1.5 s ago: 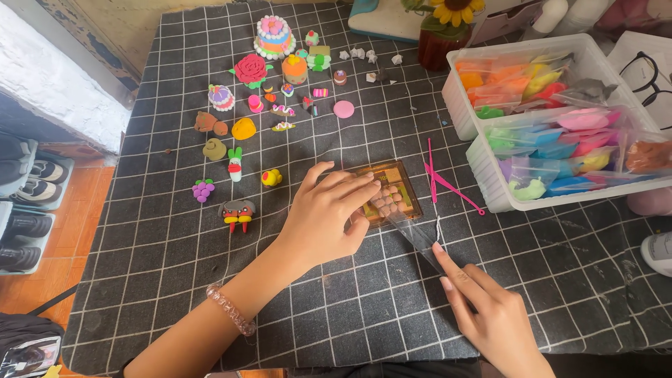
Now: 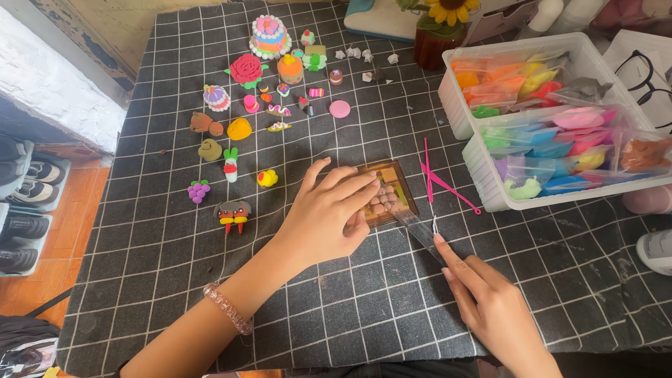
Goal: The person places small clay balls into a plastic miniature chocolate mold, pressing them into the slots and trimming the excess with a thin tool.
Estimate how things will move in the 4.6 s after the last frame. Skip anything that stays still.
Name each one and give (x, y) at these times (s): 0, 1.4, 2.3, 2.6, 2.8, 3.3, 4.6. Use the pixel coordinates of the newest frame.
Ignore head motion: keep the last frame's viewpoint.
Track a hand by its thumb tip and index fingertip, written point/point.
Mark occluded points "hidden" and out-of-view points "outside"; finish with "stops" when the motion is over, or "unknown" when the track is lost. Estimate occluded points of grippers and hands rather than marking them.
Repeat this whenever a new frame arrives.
clear plastic ruler: (422, 233) (424, 229) (416, 219) (420, 210) (419, 210) (420, 206) (415, 216)
left hand: (362, 213)/(376, 190) (357, 203)/(373, 180) (378, 214)/(371, 168) (375, 210)/(374, 170) (364, 207)/(377, 184) (363, 205)/(373, 168) (373, 214)/(365, 159)
right hand: (448, 277)/(438, 239) (457, 264)/(439, 228) (459, 263)/(442, 228) (465, 256)/(448, 221) (463, 256)/(446, 220) (465, 255)/(449, 218) (463, 260)/(445, 227)

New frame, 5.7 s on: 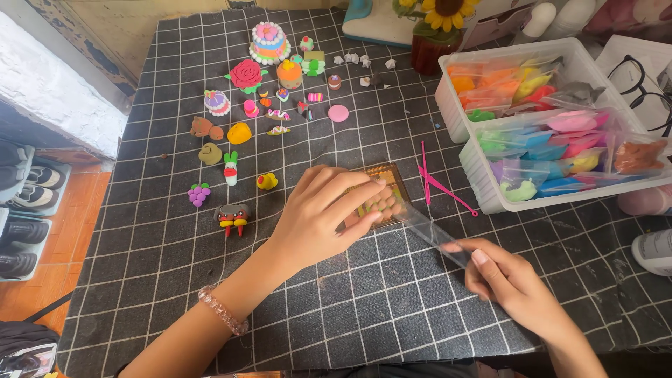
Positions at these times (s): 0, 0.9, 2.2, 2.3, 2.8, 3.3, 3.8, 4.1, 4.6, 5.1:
clear plastic ruler: (430, 231) (434, 235) (470, 210) (470, 212) hidden hidden hidden hidden hidden hidden
small green clay strip: hidden (399, 199) (399, 199) (399, 199) (399, 199) (399, 199) (399, 199) (369, 211) stops
left hand: (381, 211)/(382, 186) (377, 210)/(383, 200) (352, 216)/(346, 206) (346, 213)/(343, 210) (375, 227)/(370, 188) (376, 223)/(378, 198) (346, 190)/(351, 173) (357, 204)/(348, 203) (351, 210)/(355, 203) (359, 212)/(365, 201)
right hand: (477, 255)/(444, 248) (478, 255)/(444, 250) (493, 267)/(496, 229) (491, 272)/(496, 231) (386, 248)/(373, 212) (400, 218)/(394, 218) (439, 174)/(421, 162) (429, 182)/(426, 185) (421, 200)/(435, 190) (412, 203)/(406, 195)

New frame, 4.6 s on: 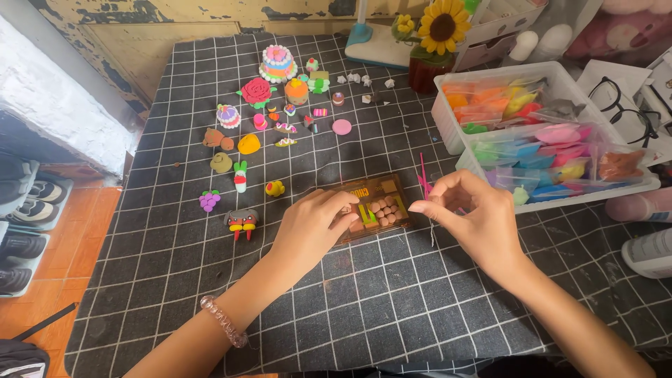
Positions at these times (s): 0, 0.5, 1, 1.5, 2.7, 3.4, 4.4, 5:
left hand: (352, 216)/(355, 209) (359, 218)/(365, 207) (360, 221)/(367, 202) (360, 222)/(368, 204) (362, 225)/(368, 206) (358, 221)/(366, 205) (350, 214)/(359, 204) (351, 214)/(358, 205)
right hand: (418, 204)/(431, 195) (409, 205)/(403, 197) (422, 196)/(412, 189) (408, 203)/(401, 193) (413, 197)/(403, 191) (417, 192)/(403, 189) (417, 191)/(404, 181) (408, 195)/(404, 190)

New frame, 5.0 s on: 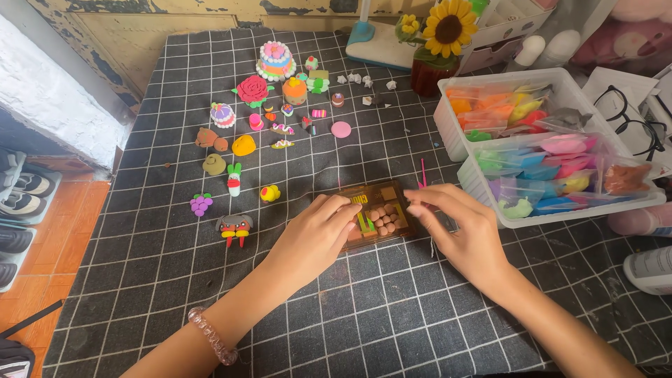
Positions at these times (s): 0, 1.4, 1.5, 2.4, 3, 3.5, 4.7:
left hand: (349, 223)/(357, 213) (353, 225)/(360, 216) (352, 225)/(361, 215) (362, 234)/(370, 202) (376, 240)/(386, 218) (374, 253)/(379, 248) (364, 225)/(368, 219)
right hand: (411, 206)/(406, 201) (396, 207)/(386, 200) (395, 206)/(385, 200) (394, 214)/(389, 195) (380, 246)/(378, 236) (383, 246)/(380, 245) (420, 200)/(406, 191)

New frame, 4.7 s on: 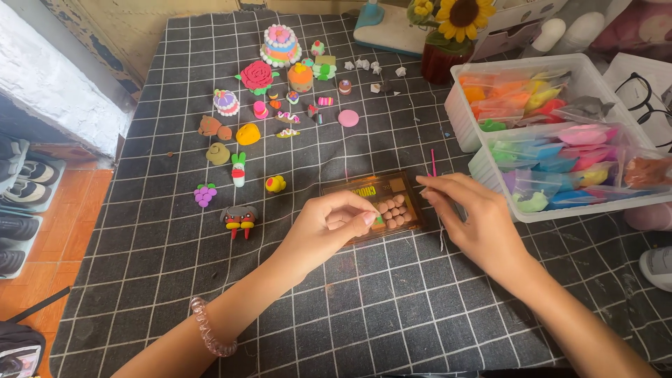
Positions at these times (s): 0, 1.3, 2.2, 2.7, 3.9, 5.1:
left hand: (373, 219)/(377, 212) (360, 216)/(368, 201) (363, 218)/(371, 203) (363, 219)/(372, 204) (354, 215)/(358, 211) (365, 225)/(370, 201)
right hand: (431, 193)/(417, 183) (426, 198)/(417, 193) (420, 201)/(417, 197) (423, 197)/(414, 197) (423, 202)/(423, 203) (427, 197)/(423, 198)

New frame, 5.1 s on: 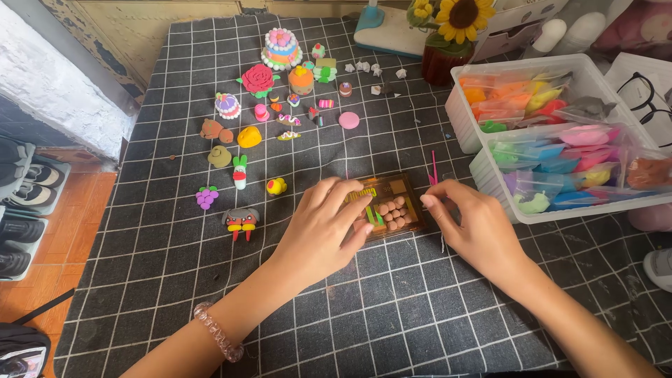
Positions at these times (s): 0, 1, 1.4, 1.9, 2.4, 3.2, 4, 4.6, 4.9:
left hand: (365, 227)/(370, 202) (359, 221)/(369, 198) (375, 226)/(392, 170) (386, 223)/(392, 165) (389, 214)/(390, 192) (380, 205)/(388, 205) (372, 196)/(382, 188) (373, 207)/(382, 202) (369, 207)/(376, 202)
right hand: (428, 198)/(424, 199) (420, 196)/(403, 209) (447, 184)/(429, 196) (442, 191)/(434, 184) (432, 195)/(427, 199) (429, 200)/(422, 206) (422, 198)/(413, 201) (397, 206)/(391, 197) (397, 206)/(390, 196)

